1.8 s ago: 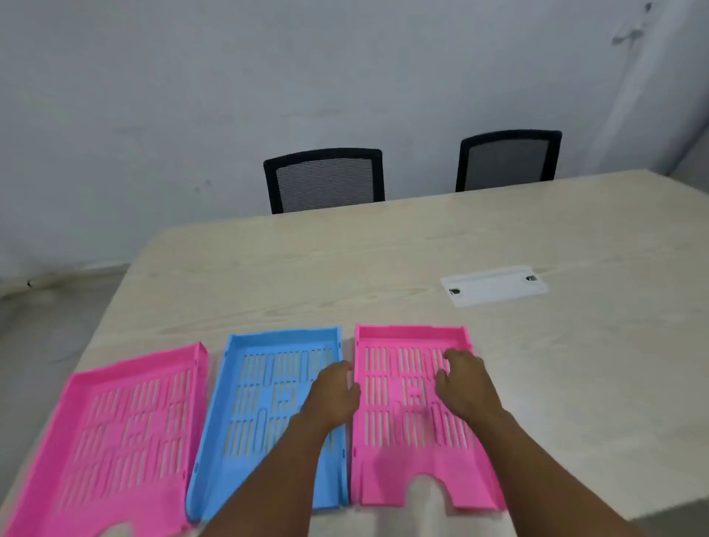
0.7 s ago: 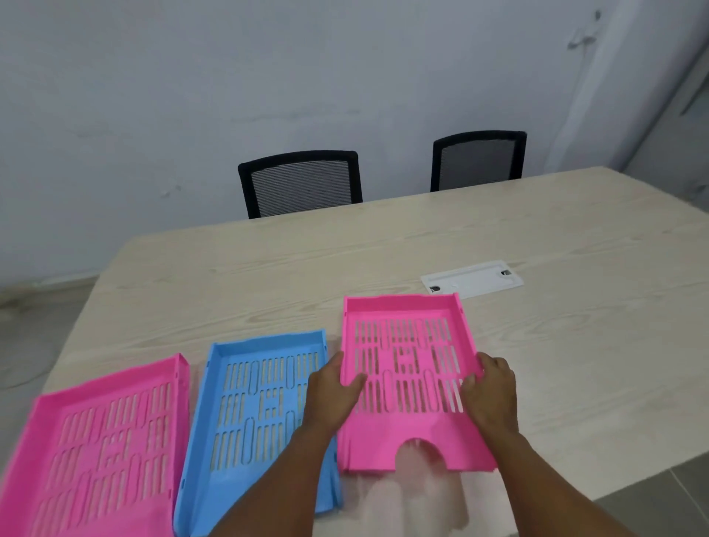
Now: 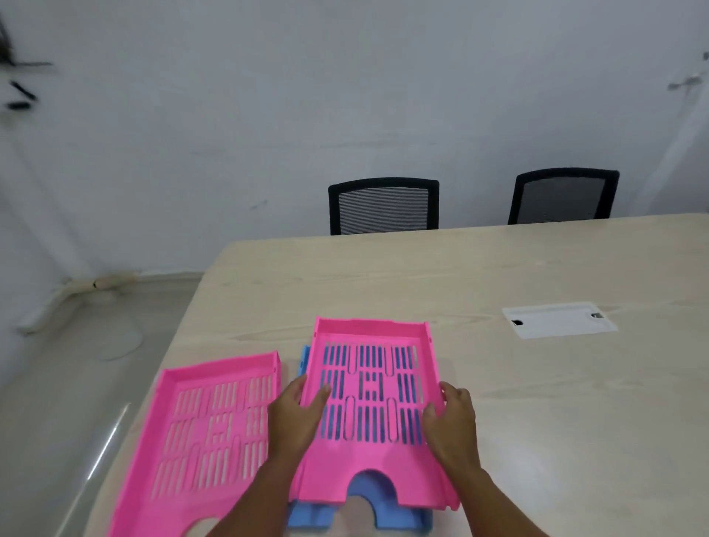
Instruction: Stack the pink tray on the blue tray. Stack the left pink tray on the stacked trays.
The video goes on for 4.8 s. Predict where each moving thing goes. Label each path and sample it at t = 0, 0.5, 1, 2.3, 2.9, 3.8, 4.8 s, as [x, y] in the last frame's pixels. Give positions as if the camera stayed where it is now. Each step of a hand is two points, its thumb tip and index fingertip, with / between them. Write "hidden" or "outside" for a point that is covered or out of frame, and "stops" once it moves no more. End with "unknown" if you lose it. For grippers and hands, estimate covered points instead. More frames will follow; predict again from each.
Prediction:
pink plastic tray: [372, 399] [353, 413] [353, 410] [360, 405] [364, 410] stops
pink plastic tray: [215, 440] [215, 440] [215, 440] [215, 440] [215, 440] [215, 442] [206, 400]
left hand: [329, 390]/[305, 379] [306, 405]/[288, 392] [306, 405]/[289, 390] [316, 411]/[292, 385] [243, 423]/[231, 404] [140, 479]/[123, 452] [126, 436]/[114, 419]
right hand: [431, 406]/[436, 386] [411, 420]/[417, 398] [410, 417]/[416, 394] [414, 393]/[412, 372] [328, 388]/[329, 368] [247, 441]/[263, 407] [252, 402]/[260, 375]

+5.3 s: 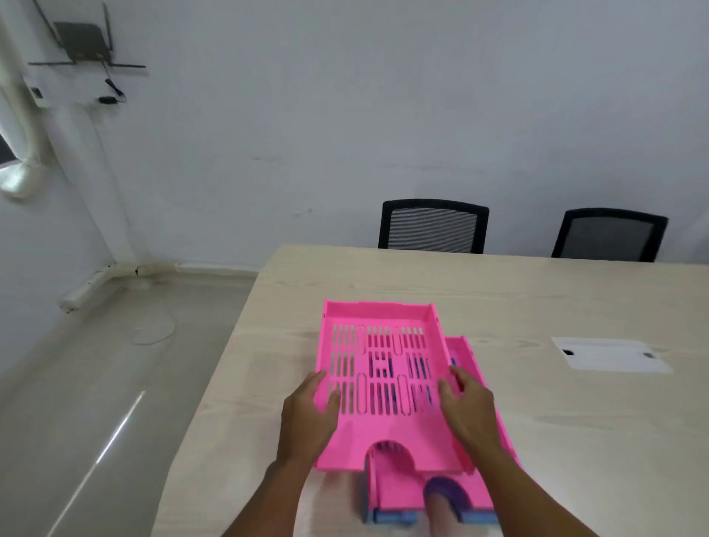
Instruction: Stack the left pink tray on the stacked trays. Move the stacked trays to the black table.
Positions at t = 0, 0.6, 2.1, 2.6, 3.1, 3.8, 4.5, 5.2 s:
pink plastic tray: [432, 432] [432, 432] [432, 432] [432, 432] [432, 432] [427, 413] [423, 414] [275, 481]
pink plastic tray: [381, 376] [432, 393] [434, 396] [433, 389] [432, 388] [427, 394] [424, 396] [267, 466]
blue plastic tray: [428, 445] [428, 445] [428, 445] [428, 445] [428, 445] [425, 431] [422, 433] [284, 495]
left hand: [338, 393]/[325, 372] [390, 409]/[379, 384] [378, 393]/[387, 405] [378, 382]/[387, 384] [379, 378]/[385, 379] [382, 376]/[361, 388] [378, 393]/[381, 397] [201, 524]/[217, 512]
right hand: [442, 383]/[449, 367] [501, 398]/[495, 385] [511, 393]/[494, 395] [505, 386]/[490, 387] [501, 382]/[486, 386] [488, 371]/[484, 382] [483, 370]/[459, 382] [316, 398]/[302, 425]

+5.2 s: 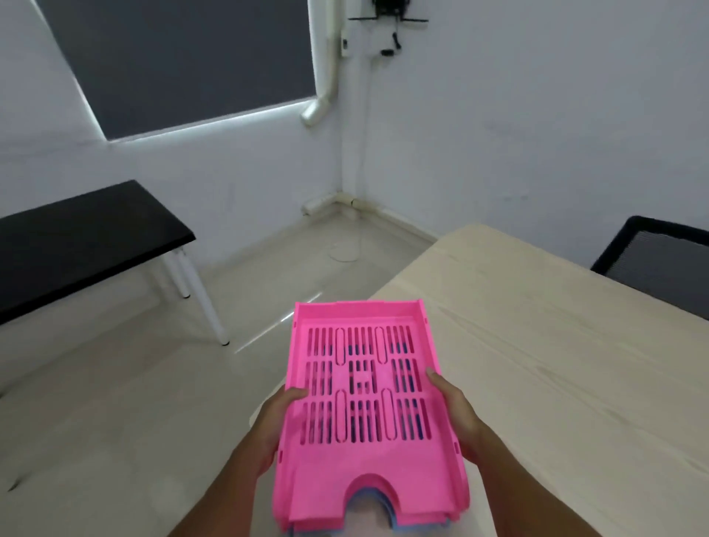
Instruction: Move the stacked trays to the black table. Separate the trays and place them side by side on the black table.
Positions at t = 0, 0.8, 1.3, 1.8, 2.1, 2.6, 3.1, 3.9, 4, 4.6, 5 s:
pink plastic tray: [363, 409] [93, 366] [30, 290] [0, 260] outside outside stops
pink plastic tray: [362, 393] [89, 356] [23, 281] outside outside outside outside [8, 204] [22, 200] [92, 194] [108, 213]
blue plastic tray: [364, 424] [104, 379] [41, 301] [10, 270] [1, 262] [7, 254] stops
left hand: [305, 393]/[317, 395] outside/[19, 383] outside outside outside outside outside outside outside [49, 175]/[37, 185] [70, 198]/[50, 205]
right hand: [426, 370]/[404, 384] [126, 303]/[118, 323] [57, 232]/[50, 252] [13, 211]/[12, 231] [6, 206]/[6, 222] [14, 203]/[14, 215] [9, 200]/[8, 194] [38, 180]/[28, 175] [49, 175]/[42, 171] [114, 167]/[106, 166] [130, 185]/[126, 187]

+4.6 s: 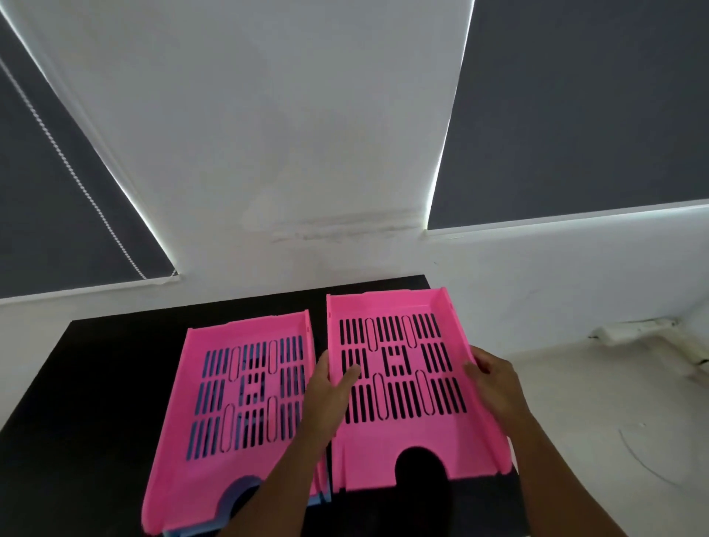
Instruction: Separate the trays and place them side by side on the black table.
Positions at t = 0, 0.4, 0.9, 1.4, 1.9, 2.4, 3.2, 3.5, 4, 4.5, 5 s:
pink plastic tray: [248, 403] [248, 403] [248, 403] [248, 403] [248, 403] [252, 404] [228, 379] [165, 393] [107, 440] [126, 446] [130, 441]
pink plastic tray: [399, 374] [399, 392] [399, 397] [399, 397] [397, 392] stops
left hand: [362, 361]/[333, 344] [368, 385]/[334, 367] [372, 389]/[335, 369] [376, 389]/[341, 368] [303, 369]/[295, 345] [183, 419]/[173, 391] [127, 405]/[140, 396] [45, 421]/[59, 415] outside outside/[4, 475] [1, 470]/outside
right hand: [463, 357]/[451, 350] [461, 373]/[449, 366] [460, 378]/[450, 376] [462, 383]/[450, 385] [407, 367]/[408, 358] [297, 393]/[299, 374] [273, 374]/[265, 380] [200, 385]/[190, 394] [102, 425]/[147, 402] [116, 442]/[156, 404] [142, 426]/[157, 404]

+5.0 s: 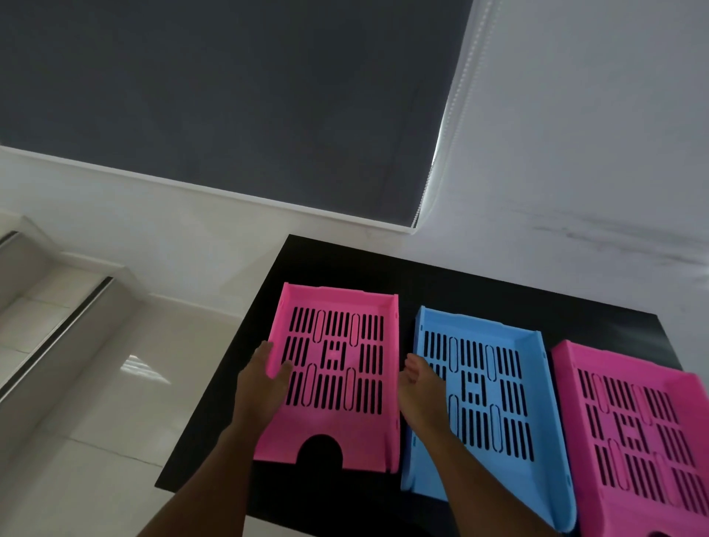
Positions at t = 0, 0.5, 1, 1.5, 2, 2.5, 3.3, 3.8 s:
pink plastic tray: [333, 367] [325, 365] [325, 365] [334, 366] [334, 365] [345, 349] [354, 320] [356, 317]
pink plastic tray: [635, 441] [635, 441] [635, 441] [612, 426] [611, 426] [616, 419] [603, 372] [607, 371]
blue plastic tray: [477, 401] [477, 401] [477, 402] [481, 398] [481, 395] [486, 382] [486, 341] [488, 340]
left hand: [286, 363]/[277, 347] [418, 392]/[395, 357] [428, 410]/[414, 368] [436, 405]/[421, 372] [434, 401]/[420, 368] [438, 381]/[426, 350] [442, 336]/[432, 311] [451, 346]/[432, 317]
right hand: [404, 375]/[408, 356] [538, 414]/[542, 397] [563, 437]/[591, 428] [558, 432]/[560, 411] [560, 430]/[559, 425] [565, 417]/[563, 407] [558, 367]/[554, 362] [561, 375]/[557, 365]

